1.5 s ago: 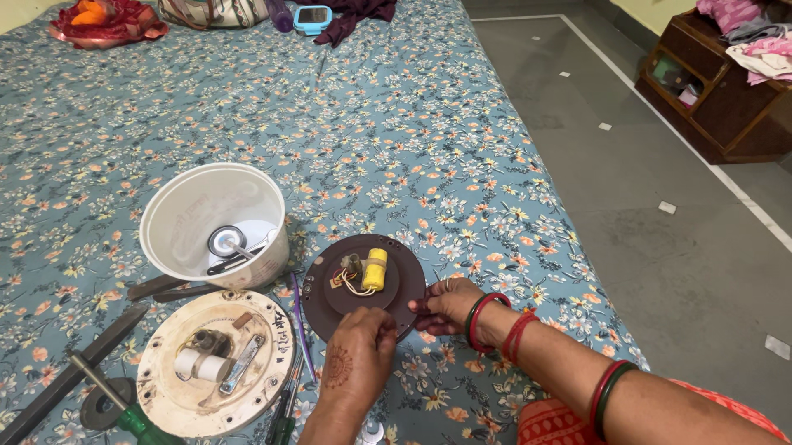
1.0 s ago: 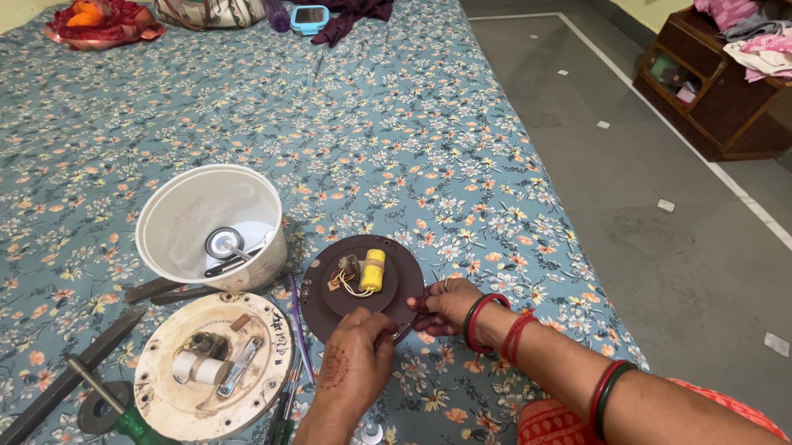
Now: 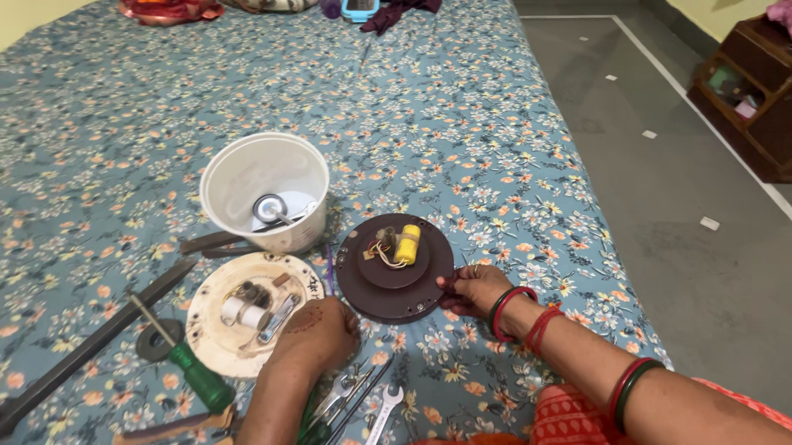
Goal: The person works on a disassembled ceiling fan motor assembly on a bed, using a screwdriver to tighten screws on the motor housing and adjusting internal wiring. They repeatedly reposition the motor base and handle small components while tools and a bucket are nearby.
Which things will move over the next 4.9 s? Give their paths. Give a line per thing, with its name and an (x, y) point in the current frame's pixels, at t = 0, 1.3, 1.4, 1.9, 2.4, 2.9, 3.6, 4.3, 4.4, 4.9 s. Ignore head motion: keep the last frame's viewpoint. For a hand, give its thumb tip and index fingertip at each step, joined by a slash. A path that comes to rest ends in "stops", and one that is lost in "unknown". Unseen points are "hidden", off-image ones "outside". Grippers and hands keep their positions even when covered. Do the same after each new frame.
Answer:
left hand: (353, 339)/(349, 336) (341, 325)/(332, 325) (339, 326)/(330, 333) (337, 303)/(340, 318) (342, 275)/(335, 271) (404, 312)/(410, 302) (417, 308)/(417, 303) (419, 309)/(419, 302) (416, 313)/(417, 305) (413, 317)/(416, 303)
right hand: (440, 280)/(446, 288) (424, 321)/(423, 330) (444, 295)/(439, 304) (437, 279)/(438, 274) (440, 278)/(447, 294) (434, 286)/(444, 299) (436, 295)/(438, 294) stops

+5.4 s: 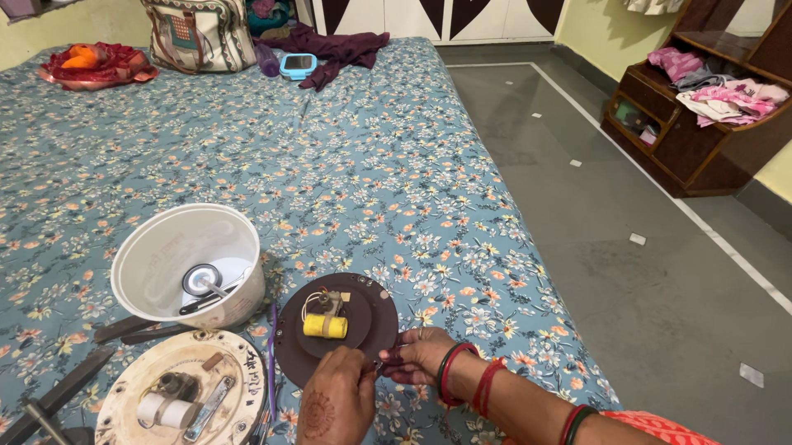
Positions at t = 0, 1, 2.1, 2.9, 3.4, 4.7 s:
left hand: (368, 376)/(366, 367) (371, 365)/(371, 357) (314, 409)/(313, 399) outside/(333, 444) (365, 358)/(370, 350) (378, 359)/(377, 351)
right hand: (386, 352)/(388, 348) (384, 343)/(386, 340) (373, 346)/(381, 343) (377, 343)/(381, 341) (386, 338)/(386, 344) (392, 335)/(389, 339)

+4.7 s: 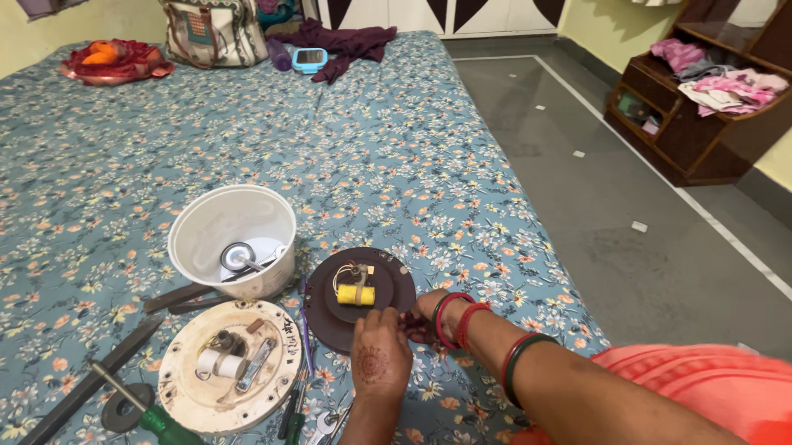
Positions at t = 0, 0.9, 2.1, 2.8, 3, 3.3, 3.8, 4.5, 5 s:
left hand: (398, 333)/(396, 325) (397, 330)/(396, 323) (389, 332)/(389, 325) (392, 334)/(389, 327) (387, 335)/(386, 328) (390, 328)/(378, 329) (390, 336)/(396, 319) (390, 326)/(392, 321) (383, 331)/(390, 322)
right hand: (407, 315)/(404, 318) (405, 319)/(404, 325) (391, 322)/(389, 329) (393, 324)/(393, 331) (391, 325)/(390, 330) (389, 318)/(388, 325) (393, 316)/(395, 327) (391, 315)/(400, 327) (391, 314)/(401, 326)

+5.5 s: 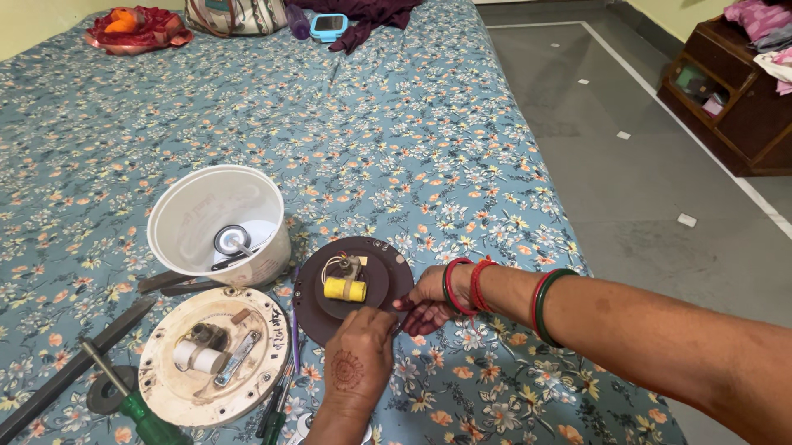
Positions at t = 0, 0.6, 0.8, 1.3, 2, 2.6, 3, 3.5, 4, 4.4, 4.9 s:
left hand: (388, 326)/(393, 318) (395, 325)/(395, 316) (394, 321)/(394, 314) (388, 330)/(401, 315) (344, 339)/(347, 336) (294, 374)/(291, 367) (311, 398)/(316, 390) (314, 393)/(317, 381) (328, 386)/(318, 366) (319, 379)/(309, 381) (332, 360)/(330, 371)
right hand: (396, 305)/(405, 320) (396, 307)/(406, 319) (397, 307)/(404, 320) (398, 305)/(407, 319) (398, 305)/(408, 315) (408, 300)/(419, 314) (406, 304)/(416, 314) (406, 284)/(413, 315) (400, 307)/(406, 321) (378, 354)/(390, 376) (410, 264)/(402, 263)

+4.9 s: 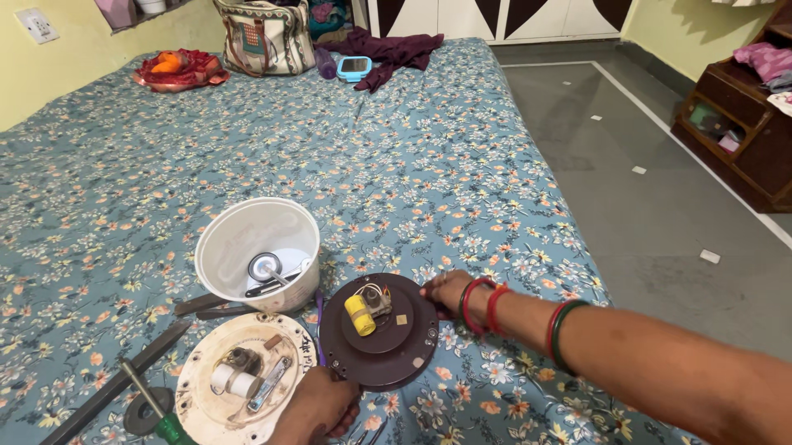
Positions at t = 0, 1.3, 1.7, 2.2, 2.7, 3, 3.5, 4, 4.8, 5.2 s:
dark brown fan motor housing with yellow capacitor: (379, 330) (382, 334) (393, 331) (395, 329) stops
left hand: (354, 390)/(353, 402) (348, 370)/(352, 382) (339, 361)/(339, 360) (340, 361)/(341, 360) (337, 355)/(345, 355) (376, 362)/(371, 363) (373, 373)/(376, 361) (377, 375)/(376, 366) (388, 376)/(375, 371) (378, 369)/(379, 369)
right hand: (430, 294)/(422, 294) (424, 300)/(415, 295) (440, 331)/(447, 318) (444, 306)/(447, 314) (446, 312)/(451, 322) (443, 310)/(447, 320) (444, 322)/(448, 323) (443, 322)/(445, 322) (446, 320)/(449, 320) (448, 318)/(450, 321)

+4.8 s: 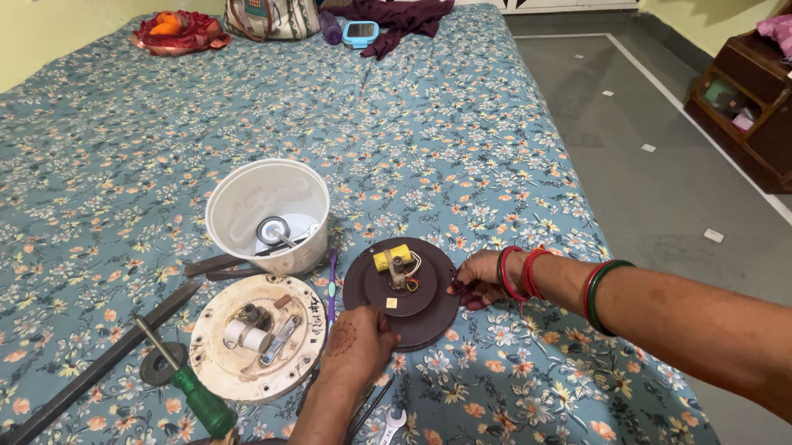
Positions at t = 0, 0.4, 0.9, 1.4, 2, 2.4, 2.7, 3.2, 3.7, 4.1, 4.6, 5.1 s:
right hand: (451, 288)/(454, 289) (454, 286)/(455, 290) (450, 289)/(454, 289) (452, 289)/(457, 289) (451, 289)/(459, 288) (451, 289)/(459, 288) (452, 289)/(460, 288) (452, 290)/(459, 288) (453, 289)/(460, 286) (454, 289)/(459, 287) (433, 288)/(428, 231) (406, 313)/(391, 244)

